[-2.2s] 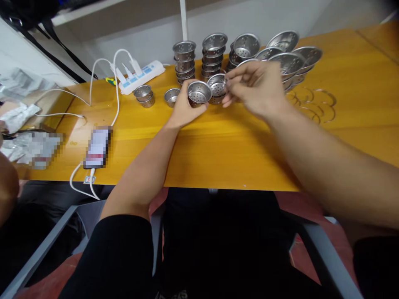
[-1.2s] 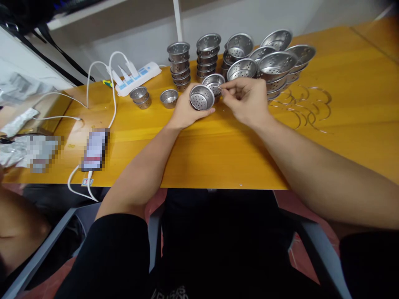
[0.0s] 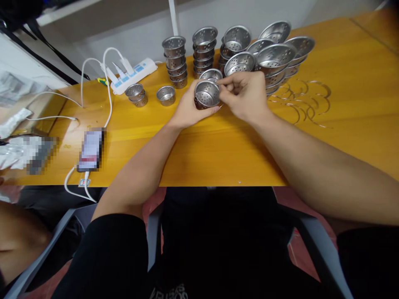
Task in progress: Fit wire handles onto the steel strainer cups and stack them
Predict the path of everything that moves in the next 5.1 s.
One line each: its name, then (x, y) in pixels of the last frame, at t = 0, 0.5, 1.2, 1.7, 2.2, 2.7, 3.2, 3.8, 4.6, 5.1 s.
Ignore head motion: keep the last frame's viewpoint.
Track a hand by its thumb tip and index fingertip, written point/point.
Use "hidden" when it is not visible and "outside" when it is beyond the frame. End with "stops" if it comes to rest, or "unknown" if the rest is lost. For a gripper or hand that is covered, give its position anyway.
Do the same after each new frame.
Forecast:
perforated steel strainer cup: (207, 95) (209, 98) (206, 96) (201, 93) (201, 93) (202, 93) (200, 90) (191, 72) (203, 76) (204, 76)
curved wire handle: (214, 84) (215, 90) (209, 96) (206, 91) (206, 90) (205, 94) hidden hidden hidden hidden
left hand: (218, 110)/(209, 83) (219, 112)/(213, 90) (218, 112)/(213, 91) (213, 106)/(204, 83) (211, 106)/(202, 82) (212, 108)/(206, 80) (206, 106)/(202, 76) (197, 87)/(182, 62) (202, 91)/(193, 67) (203, 90)/(189, 69)
right hand: (209, 92)/(216, 92) (208, 87)/(215, 91) (213, 99)/(218, 96) (207, 97)/(211, 89) (208, 99)/(207, 89) (208, 110)/(199, 101) (209, 109)/(201, 98) (208, 102)/(207, 99) (205, 108)/(207, 87) (203, 113)/(199, 97)

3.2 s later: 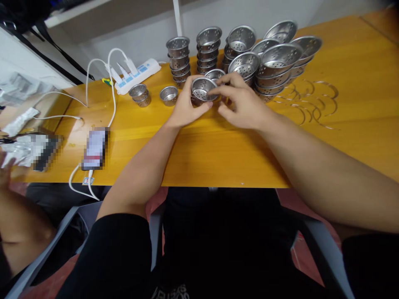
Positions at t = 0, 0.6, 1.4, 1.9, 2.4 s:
perforated steel strainer cup: (203, 91) (194, 72) (207, 76) (208, 76) (215, 72)
left hand: (209, 106)/(206, 77) (201, 87)/(186, 62) (206, 91)/(196, 67) (206, 90)/(192, 69) (197, 84)/(184, 73)
right hand: (212, 109)/(204, 99) (211, 103)/(211, 100) (209, 108)/(210, 88) (206, 113)/(202, 97) (207, 116)/(203, 98)

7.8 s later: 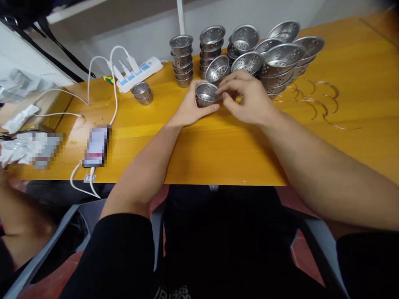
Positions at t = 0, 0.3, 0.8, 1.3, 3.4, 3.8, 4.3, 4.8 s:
perforated steel strainer cup: (206, 95) (209, 94) (196, 90) (195, 89) stops
perforated steel strainer cup: (142, 90) (142, 90) (142, 90) (142, 90) hidden hidden (146, 76) (201, 88)
left hand: (217, 108)/(209, 82) (220, 109)/(211, 83) (207, 99)/(195, 83) (199, 100)/(189, 83) unknown
right hand: (216, 96)/(213, 97) (212, 107)/(209, 104) (218, 102)/(211, 98) (212, 112)/(208, 110) (212, 120)/(208, 122) (213, 120)/(209, 122) (261, 114)/(262, 110) (283, 110)/(276, 113)

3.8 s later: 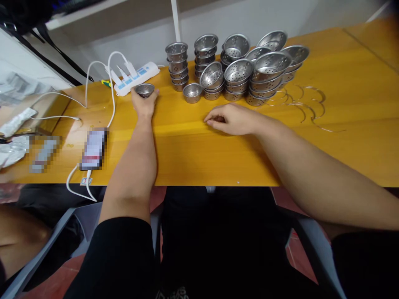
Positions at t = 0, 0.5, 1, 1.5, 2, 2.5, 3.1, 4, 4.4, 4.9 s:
perforated steel strainer cup: hidden (143, 81) (195, 93) (202, 93) (203, 96) (203, 92) (204, 96) (207, 97) stops
curved wire handle: hidden hidden hidden hidden hidden (272, 108) (223, 79) (215, 89) (214, 92) (211, 101)
right hand: (209, 123)/(204, 125) (255, 117)/(255, 114) (275, 113)/(268, 116) (284, 116)/(275, 112) (279, 121)/(280, 119) (277, 120)/(282, 117) (217, 87)/(226, 88) (209, 93)/(215, 96) (208, 91)/(214, 95) (214, 103)/(219, 100)

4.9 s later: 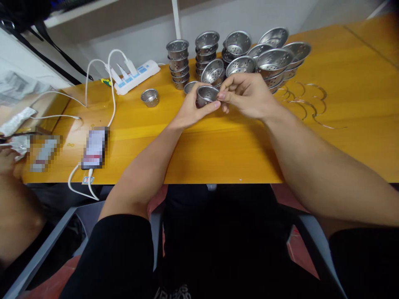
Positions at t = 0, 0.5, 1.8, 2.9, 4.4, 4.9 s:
perforated steel strainer cup: (150, 97) (150, 97) (150, 97) (150, 97) (203, 91) (198, 90)
curved wire handle: hidden hidden hidden hidden (298, 100) (307, 91)
left hand: (217, 107)/(211, 88) (221, 109)/(212, 90) (213, 110)/(206, 86) (183, 88)/(175, 86) (215, 102)/(203, 81) (213, 97)/(200, 80)
right hand: (217, 100)/(221, 97) (211, 103)/(219, 101) (209, 107)/(209, 100) (206, 118)/(201, 108) (296, 108)/(309, 105) (298, 95)/(320, 94)

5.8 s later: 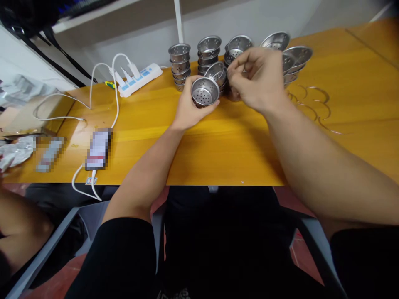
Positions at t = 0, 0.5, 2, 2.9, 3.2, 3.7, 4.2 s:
curved wire handle: (228, 74) (221, 85) (213, 96) (210, 97) (210, 96) (208, 97) (207, 92)
left hand: (219, 100)/(207, 76) (220, 106)/(210, 80) (218, 108)/(212, 86) (220, 108)/(211, 88) (220, 107)/(212, 88) (218, 108)/(211, 85) (214, 103)/(206, 79)
right hand: (215, 75)/(231, 72) (212, 87)/(224, 88) (214, 98)/(222, 93) (211, 102)/(220, 95) (212, 100)/(220, 94) (208, 102)/(219, 95) (212, 98)/(212, 97)

